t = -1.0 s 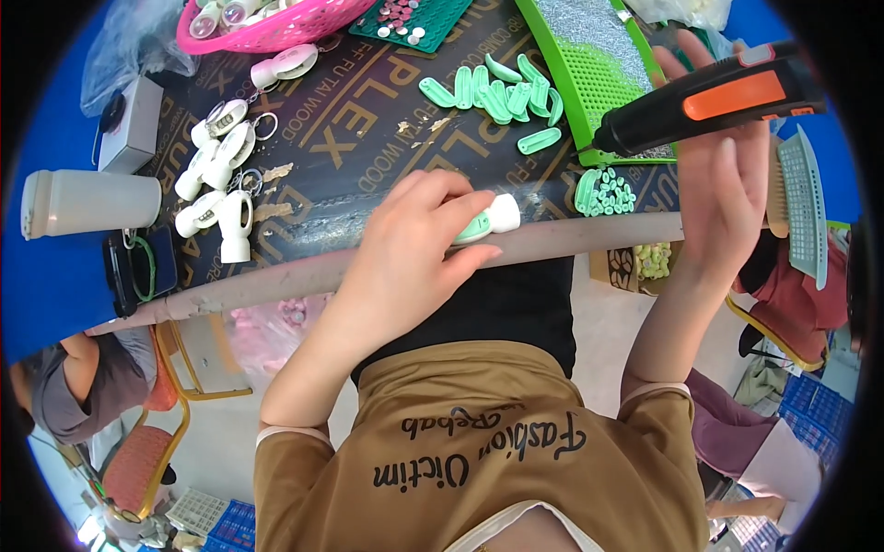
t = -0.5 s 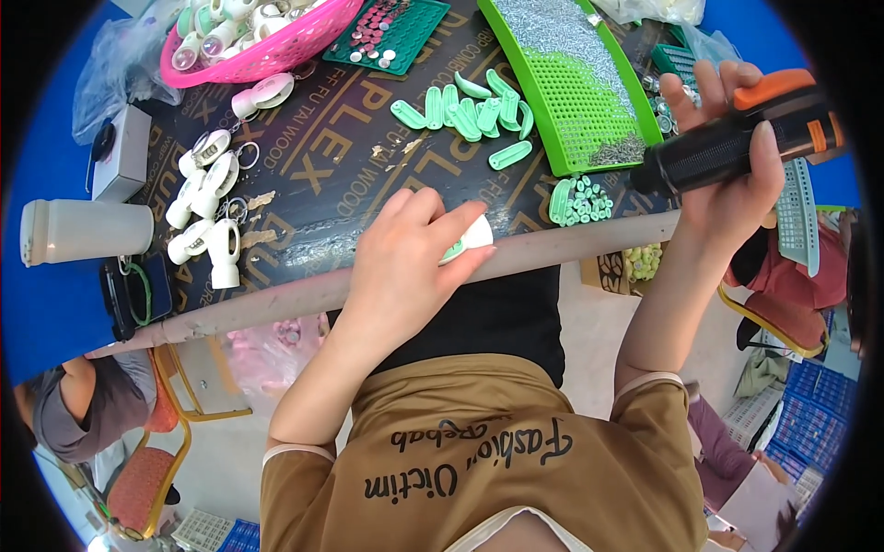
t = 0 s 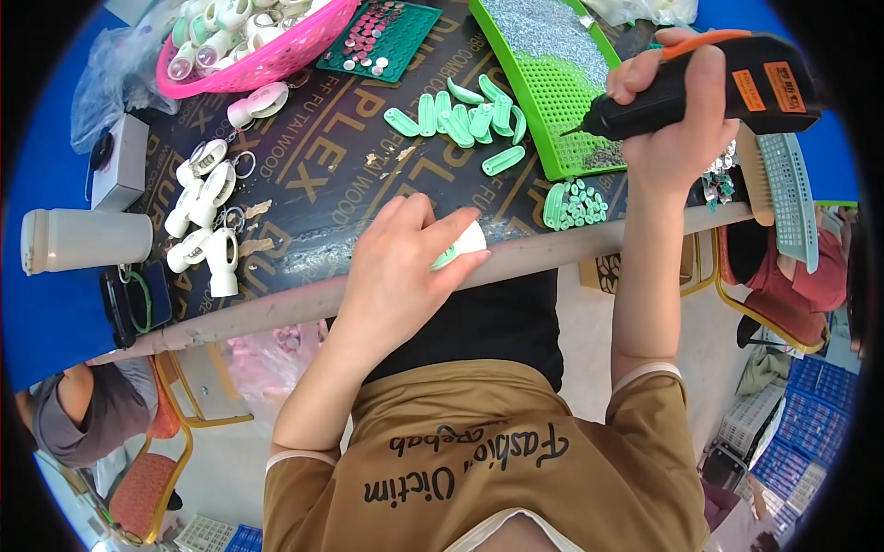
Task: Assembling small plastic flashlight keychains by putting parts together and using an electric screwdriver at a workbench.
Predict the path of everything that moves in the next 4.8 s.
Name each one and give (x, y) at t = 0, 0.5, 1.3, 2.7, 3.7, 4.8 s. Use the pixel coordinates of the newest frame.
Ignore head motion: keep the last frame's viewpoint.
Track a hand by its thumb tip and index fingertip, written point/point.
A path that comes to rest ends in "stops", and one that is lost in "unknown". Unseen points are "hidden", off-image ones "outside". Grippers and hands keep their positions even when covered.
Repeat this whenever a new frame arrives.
black and orange electric screwdriver: (702, 91) (684, 70) (689, 208) (600, 295) (682, 126) (678, 113)
white flashlight keychain with green cover: (456, 247) (456, 246) (472, 241) (479, 238) (442, 231) hidden
left hand: (475, 259)/(470, 213) (474, 259)/(467, 216) (484, 251)/(479, 210) (470, 249)/(476, 214) (483, 245)/(468, 196) (218, 97)/(223, 87)
right hand: (718, 71)/(663, 34) (663, 35)/(634, 23) (847, 315)/(762, 98) (708, 509)/(557, 280) (772, 219)/(708, 62) (505, 237)/(504, 232)

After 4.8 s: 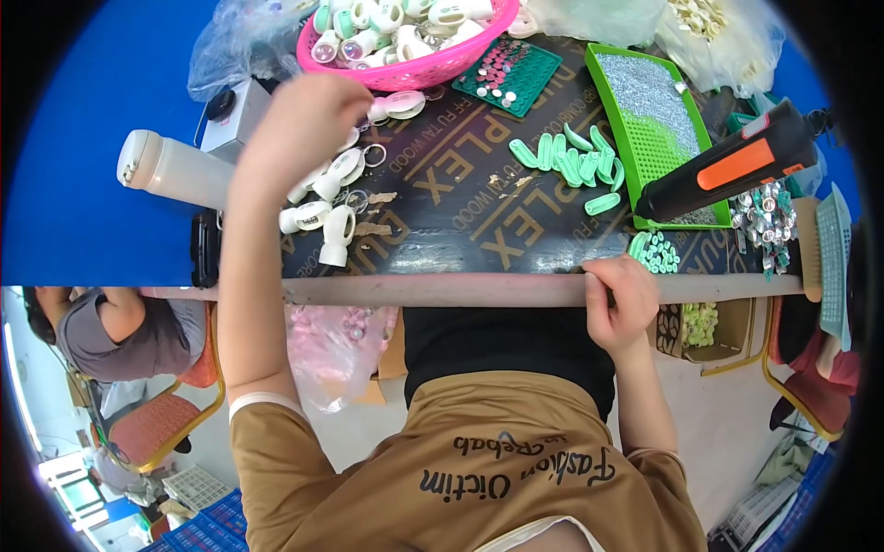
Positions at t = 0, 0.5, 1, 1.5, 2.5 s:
white flashlight keychain with open battery compartment: (396, 106) (424, 135) (498, 253) (512, 257) (530, 265)
mint green oval battery cover: (602, 204) (602, 204) (602, 204) (602, 204) (592, 279)
left hand: (358, 91)/(362, 83) (432, 141)/(438, 111) (479, 253)/(476, 219) (514, 280)/(505, 245) (515, 285)/(518, 249)
right hand: (590, 270)/(591, 265) (576, 273)/(578, 265) (518, 274)/(519, 238) (565, 265)/(561, 240) (605, 291)/(603, 271)

